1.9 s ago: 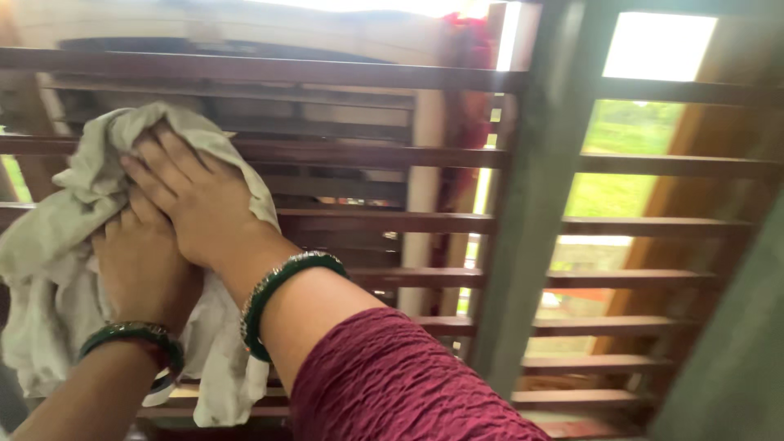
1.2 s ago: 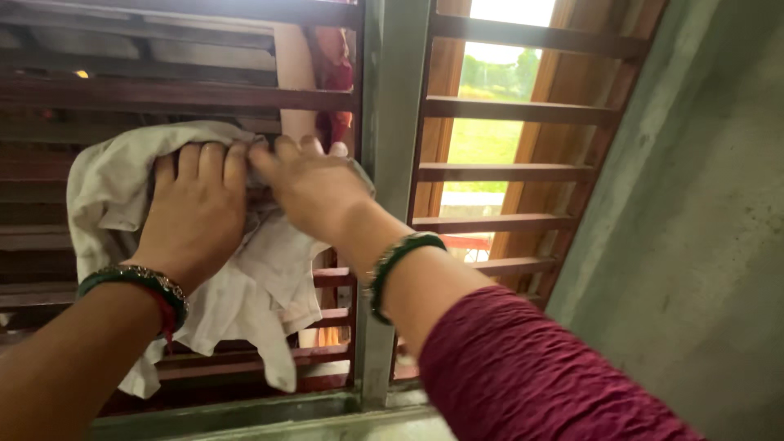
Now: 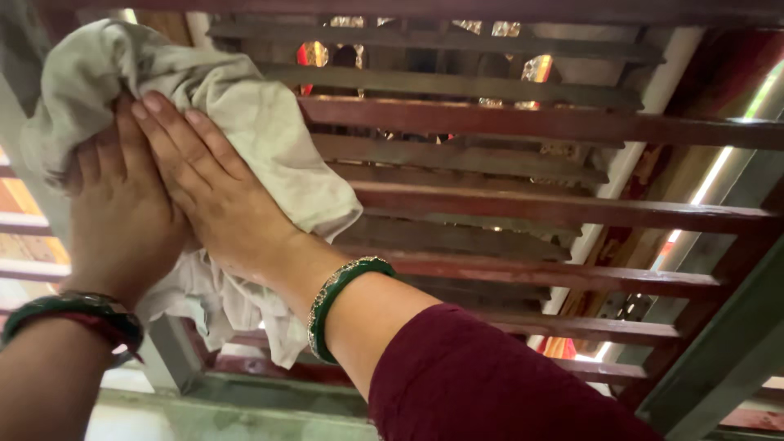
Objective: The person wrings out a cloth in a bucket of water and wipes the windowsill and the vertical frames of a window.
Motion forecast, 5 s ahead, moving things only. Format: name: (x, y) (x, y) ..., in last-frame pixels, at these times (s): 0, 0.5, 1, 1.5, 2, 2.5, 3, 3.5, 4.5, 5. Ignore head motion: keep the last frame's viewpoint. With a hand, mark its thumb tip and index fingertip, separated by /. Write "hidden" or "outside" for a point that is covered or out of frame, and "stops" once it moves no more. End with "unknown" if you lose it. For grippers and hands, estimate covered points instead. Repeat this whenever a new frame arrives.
off-white cleaning cloth: (202, 184) (213, 206) (253, 239) (385, 264) (469, 277) (529, 368) (420, 412) (368, 432) (339, 406) outside
left hand: (175, 181)/(129, 111) (222, 209)/(202, 172) (337, 225)/(326, 179) (486, 238)/(473, 183) (584, 275)/(583, 216) (557, 380)/(501, 287) (348, 366)/(348, 353) (358, 423)/(328, 383) (329, 428)/(314, 377) outside
right hand: (191, 204)/(157, 136) (205, 193)/(204, 174) (345, 205)/(335, 174) (499, 223)/(483, 185) (661, 261)/(640, 238) (631, 330)/(596, 291) (523, 357)/(502, 339) outside outside/(339, 415) outside

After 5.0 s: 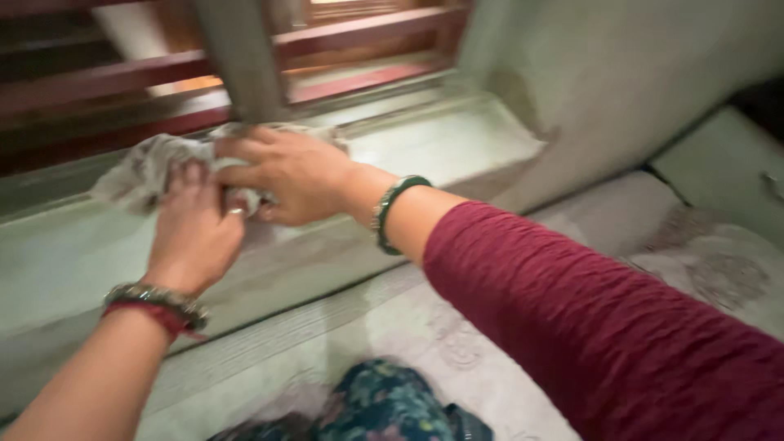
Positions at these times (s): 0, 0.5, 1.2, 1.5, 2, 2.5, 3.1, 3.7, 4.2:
off-white cleaning cloth: (202, 165) (350, 149) outside outside hidden hidden hidden hidden hidden
left hand: (232, 198)/(212, 174) (353, 186)/(335, 142) outside outside unknown
right hand: (259, 212)/(209, 179) (367, 174)/(346, 136) outside unknown

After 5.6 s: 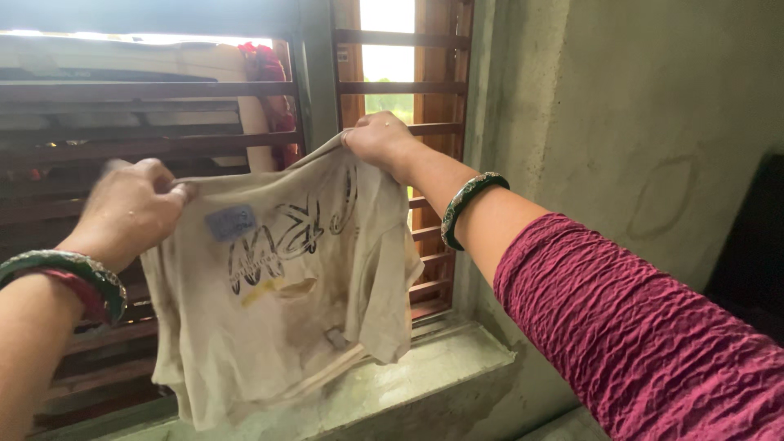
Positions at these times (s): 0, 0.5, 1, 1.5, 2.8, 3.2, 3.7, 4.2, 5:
off-white cleaning cloth: (282, 282) (284, 296) (276, 268) (308, 281) outside outside outside outside outside
left hand: (198, 189)/(172, 193) (206, 175)/(216, 193) (242, 74)/(251, 79) (236, 207)/(242, 207) outside outside outside outside outside
right hand: (347, 137)/(352, 144) (333, 151)/(326, 162) (257, 136)/(234, 142) (319, 163)/(288, 153) outside outside outside outside outside

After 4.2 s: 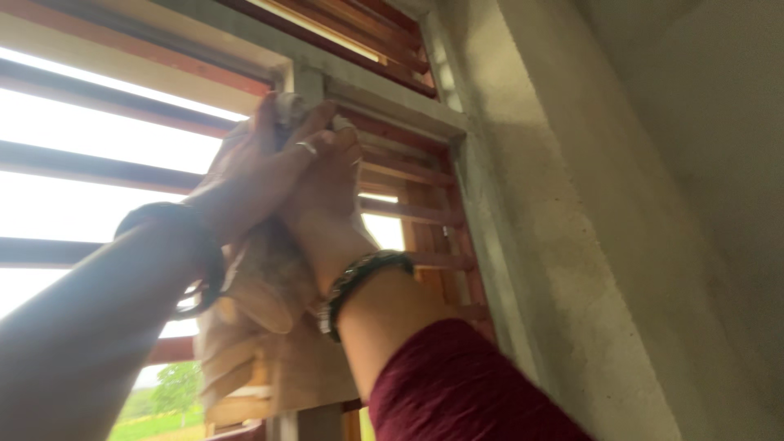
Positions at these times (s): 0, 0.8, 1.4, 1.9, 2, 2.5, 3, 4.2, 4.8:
off-white cleaning cloth: (276, 257) (241, 267) (283, 331) (278, 425) outside outside outside outside outside
left hand: (323, 142)/(271, 93) (306, 211)/(321, 169) (316, 279)/(272, 212) (311, 400)/(246, 324) (311, 414)/(243, 336) outside/(246, 392) outside outside unknown
right hand: (281, 145)/(338, 102) (263, 173)/(317, 114) (283, 262)/(318, 237) (238, 403)/(312, 317) (239, 424)/(309, 329) outside/(295, 412) outside outside unknown

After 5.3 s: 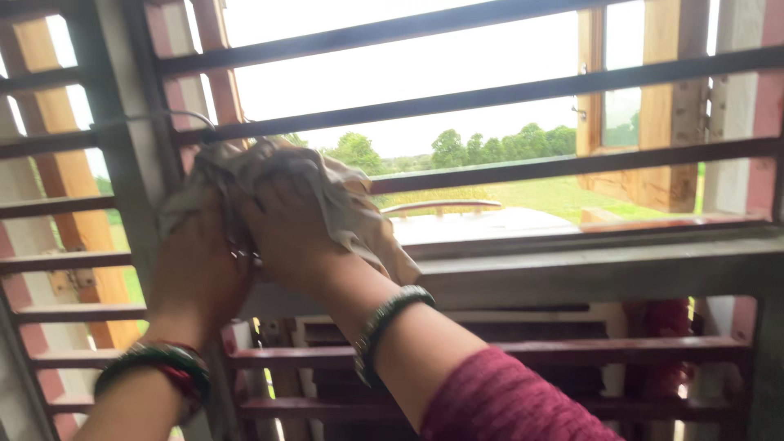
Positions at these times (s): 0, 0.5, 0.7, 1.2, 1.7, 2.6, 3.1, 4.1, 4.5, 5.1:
off-white cleaning cloth: (276, 202) (283, 206) (275, 207) (280, 206) (264, 206) (142, 120) (114, 73) (111, 77) (123, 141) (136, 156)
left hand: (244, 239)/(209, 191) (252, 241)/(206, 185) (251, 237)/(204, 183) (249, 236)/(207, 183) (244, 246)/(204, 186) (81, 70)/outside (42, 2)/outside (81, 29)/outside (59, 118)/(57, 77) (74, 166)/(42, 107)
right hand: (252, 246)/(236, 192) (241, 237)/(225, 184) (235, 239)/(223, 182) (243, 230)/(222, 185) (258, 246)/(218, 189) (105, 81)/outside outside outside (57, 110)/(81, 55) (100, 163)/(109, 113)

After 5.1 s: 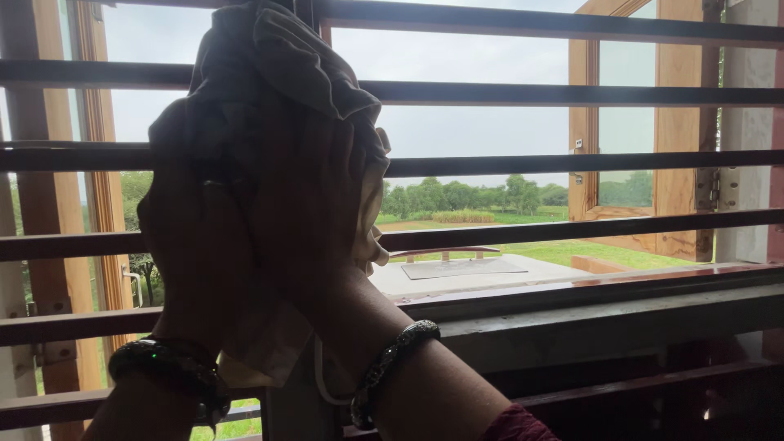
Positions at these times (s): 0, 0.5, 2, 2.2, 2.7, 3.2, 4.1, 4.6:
off-white cleaning cloth: (282, 178) (284, 233) outside outside outside outside outside outside
left hand: (204, 183)/(189, 105) (214, 254)/(197, 180) outside outside outside outside outside outside
right hand: (227, 182)/(259, 124) (223, 252)/(256, 194) outside outside outside outside outside outside

